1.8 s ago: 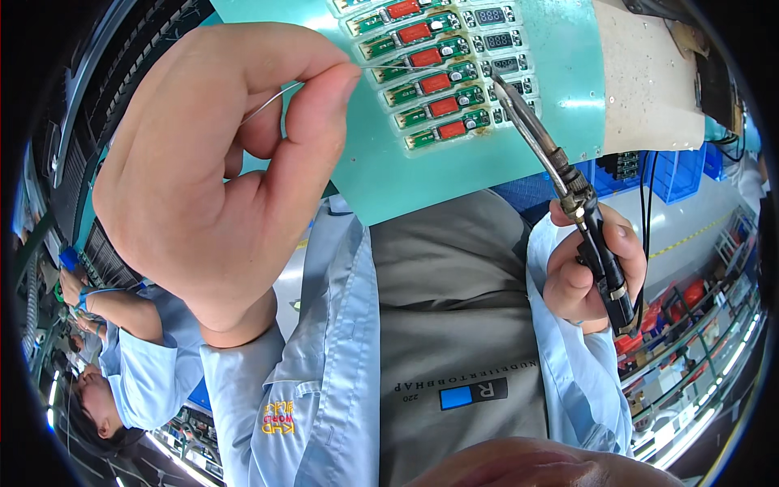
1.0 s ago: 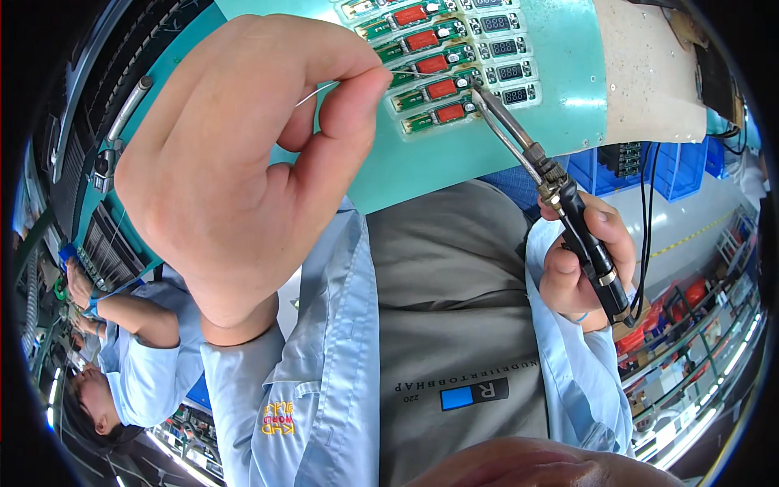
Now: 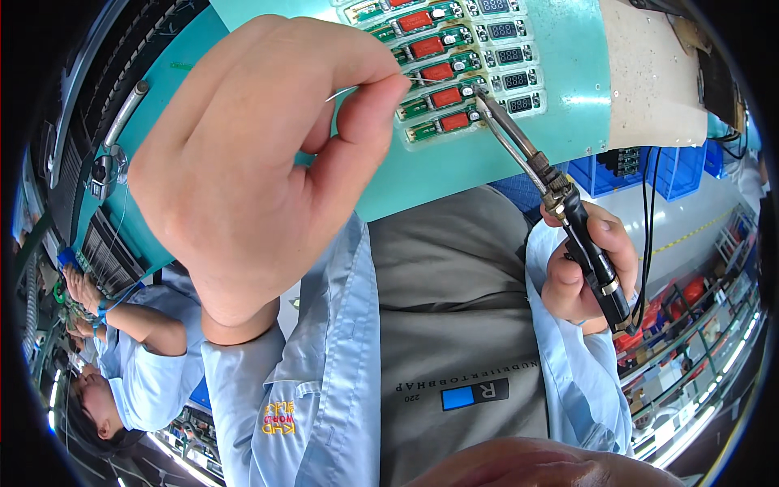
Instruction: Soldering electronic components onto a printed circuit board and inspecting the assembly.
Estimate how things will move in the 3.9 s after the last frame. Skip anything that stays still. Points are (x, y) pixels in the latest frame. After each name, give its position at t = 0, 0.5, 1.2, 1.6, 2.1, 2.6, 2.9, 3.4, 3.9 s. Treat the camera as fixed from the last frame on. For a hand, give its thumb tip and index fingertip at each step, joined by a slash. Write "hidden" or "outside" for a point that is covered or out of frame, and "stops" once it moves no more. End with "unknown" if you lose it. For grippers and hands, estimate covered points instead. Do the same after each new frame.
black-handled soldering iron: (562, 201) (579, 206) (568, 221) (561, 216) (562, 215) (560, 215) (560, 215) (585, 225) (663, 191)
thin solder wire: (343, 93) (316, 100) (433, 98) (437, 101) (442, 100) (436, 96) (433, 94) (329, 108) (249, 112)
left hand: (379, 74)/(385, 66) (354, 74)/(356, 66) (391, 96)/(398, 96) (397, 98)/(400, 93) (409, 94)/(413, 88) unknown
right hand: (542, 269)/(589, 221) (552, 275)/(605, 227) (554, 284)/(598, 230) (554, 278)/(595, 224) (548, 279)/(589, 227) (544, 282)/(587, 229) (544, 280)/(588, 226) (568, 297)/(623, 246) (654, 290)/(682, 227)

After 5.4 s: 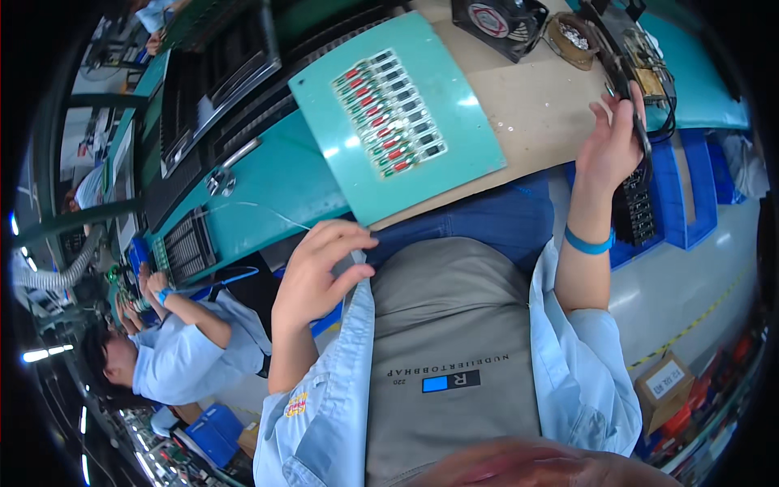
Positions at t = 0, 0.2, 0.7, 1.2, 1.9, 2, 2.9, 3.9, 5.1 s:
black-handled soldering iron: (618, 75) (584, 48) stops
thin solder wire: (278, 215) (243, 219) stops
green fixture with orange hinged lid: (394, 119) (394, 119) (393, 122) (355, 86) (369, 115) (379, 111) (385, 120) (380, 129) (374, 125)
green circuit board panel: (380, 117) (380, 117) (380, 122) (345, 96) hidden hidden hidden hidden hidden
left hand: (367, 266)/(370, 240) (351, 236)/(344, 203) (350, 165)/(323, 135) (308, 205)/(239, 145) (366, 196)/(391, 181) (371, 190)/(399, 174) (209, 199)/(205, 177) (354, 206)/(340, 198) (347, 210)/(317, 166)
right hand: (624, 103)/(628, 85) (625, 74)/(602, 52) (484, 107)/(479, 89) (464, 129)/(456, 73) (459, 96)/(437, 69) (461, 91)/(442, 65) (469, 105)/(465, 80) (445, 165)/(443, 152) (397, 199)/(383, 194)

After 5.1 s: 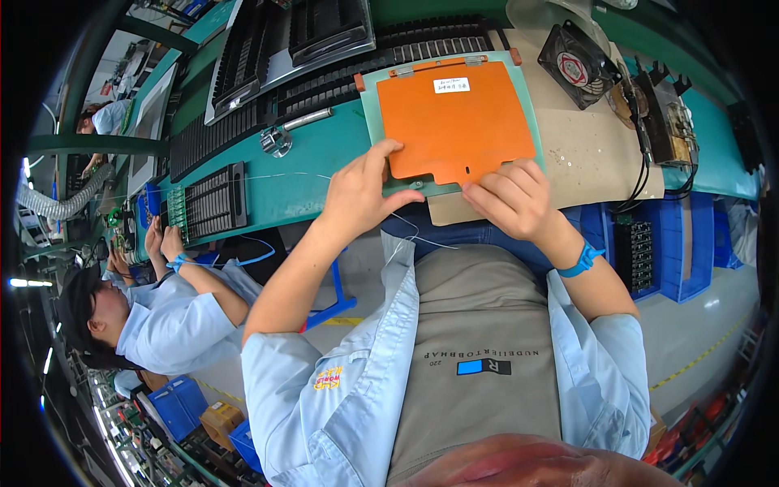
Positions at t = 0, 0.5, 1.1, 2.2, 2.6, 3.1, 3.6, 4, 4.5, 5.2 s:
green circuit board panel: hidden (441, 117) (441, 117) (337, 92) (206, 58) (229, 9) (253, 4) outside stops
left hand: (417, 194)/(401, 146) (357, 15)/(343, 1) (374, 7)/(362, 1) (287, 102)/(295, 86) (193, 78)/(195, 76) (211, 28)/(209, 26) (234, 32)/(229, 32) outside outside outside
right hand: (475, 193)/(470, 185) (473, 143)/(461, 96) (467, 156)/(431, 97) (477, 131)/(461, 93) (514, 176)/(509, 142) (526, 192)/(525, 159) (533, 192)/(531, 159) (533, 194)/(531, 161) stops

